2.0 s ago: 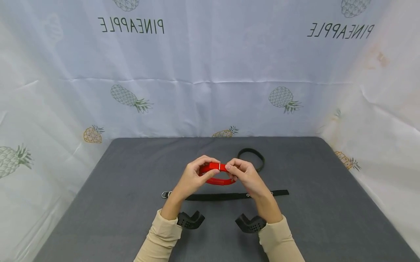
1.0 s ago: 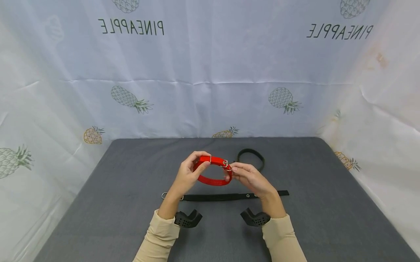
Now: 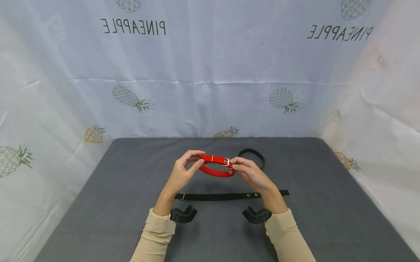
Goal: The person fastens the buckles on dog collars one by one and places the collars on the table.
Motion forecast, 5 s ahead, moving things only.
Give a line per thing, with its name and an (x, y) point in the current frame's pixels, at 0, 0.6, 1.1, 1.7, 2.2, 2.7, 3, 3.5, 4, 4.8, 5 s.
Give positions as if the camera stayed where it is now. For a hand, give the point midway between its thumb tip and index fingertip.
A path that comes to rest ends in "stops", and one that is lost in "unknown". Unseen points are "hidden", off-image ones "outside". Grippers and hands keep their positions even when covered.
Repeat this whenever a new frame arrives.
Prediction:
red dog collar: (217, 166) (218, 161) (215, 158) (213, 154) (212, 156) (213, 157) stops
left hand: (203, 160) (191, 160) (184, 157) (183, 158) (182, 157) (182, 157) (181, 158) (181, 158) (182, 158) (180, 164) (177, 169)
right hand: (230, 168) (230, 165) (225, 163) (220, 162) (217, 164) (215, 166) (212, 169) (210, 172) (216, 168) (247, 168) (255, 172)

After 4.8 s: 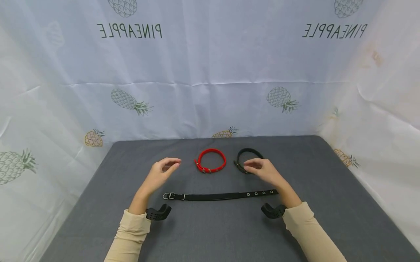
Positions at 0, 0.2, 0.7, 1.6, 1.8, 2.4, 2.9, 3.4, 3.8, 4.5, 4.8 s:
black dog collar: (225, 196) (225, 196) (225, 196) (225, 196) (225, 196) (226, 196) (226, 195) (226, 191) (226, 185) (226, 176) (226, 173)
left hand: (179, 165) (176, 170) (172, 179) (172, 191) (173, 193) (175, 199) (175, 198) (174, 193) (173, 186) (171, 175) (170, 174)
right hand: (245, 167) (254, 171) (270, 180) (279, 189) (279, 190) (280, 195) (280, 195) (282, 191) (282, 186) (283, 174) (284, 171)

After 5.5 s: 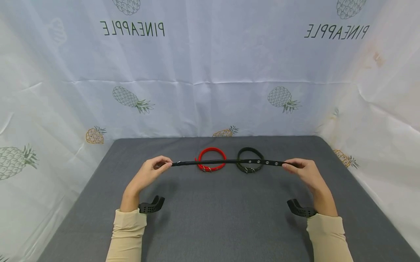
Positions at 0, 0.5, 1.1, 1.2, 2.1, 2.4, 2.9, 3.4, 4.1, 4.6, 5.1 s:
black dog collar: (227, 162) (226, 156) (225, 156) (225, 156) (223, 162) (222, 164) (222, 168) (220, 171) (221, 174) stops
left hand: (170, 166) (172, 164) (177, 162) (178, 161) (186, 156) (189, 157) (197, 156) (202, 158) (207, 161) (211, 161) (214, 157)
right hand: (285, 166) (283, 162) (277, 157) (276, 156) (260, 155) (256, 155) (247, 157) (240, 158) (233, 161) (232, 162) (230, 164)

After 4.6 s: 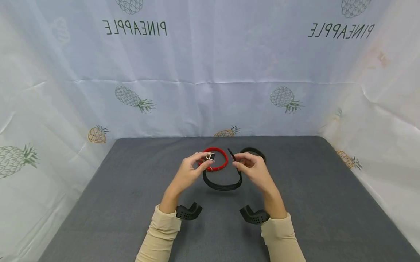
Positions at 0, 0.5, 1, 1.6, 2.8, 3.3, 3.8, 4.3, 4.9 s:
left hand: (212, 161) (216, 158) (216, 158) (220, 162) stops
right hand: (234, 162) (232, 164) (231, 162) (231, 166) (227, 163) (226, 166) (223, 164) stops

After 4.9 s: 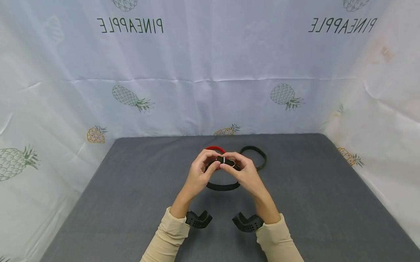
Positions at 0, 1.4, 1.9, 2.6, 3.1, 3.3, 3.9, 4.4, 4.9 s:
left hand: (220, 161) (216, 159) (215, 158) (205, 153) (205, 152) (206, 152) (213, 156) (221, 162) (222, 166)

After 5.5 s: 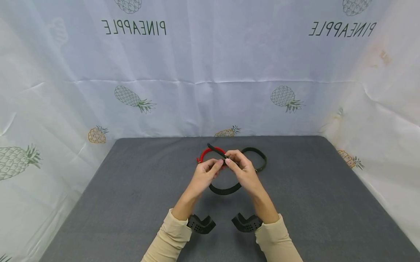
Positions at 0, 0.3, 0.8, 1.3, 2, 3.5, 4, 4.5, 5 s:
black dog collar: (225, 178) (225, 178) (224, 179) (222, 178) (223, 172) stops
right hand: (225, 160) (225, 160) (225, 161) (225, 163) (235, 157) (231, 166) stops

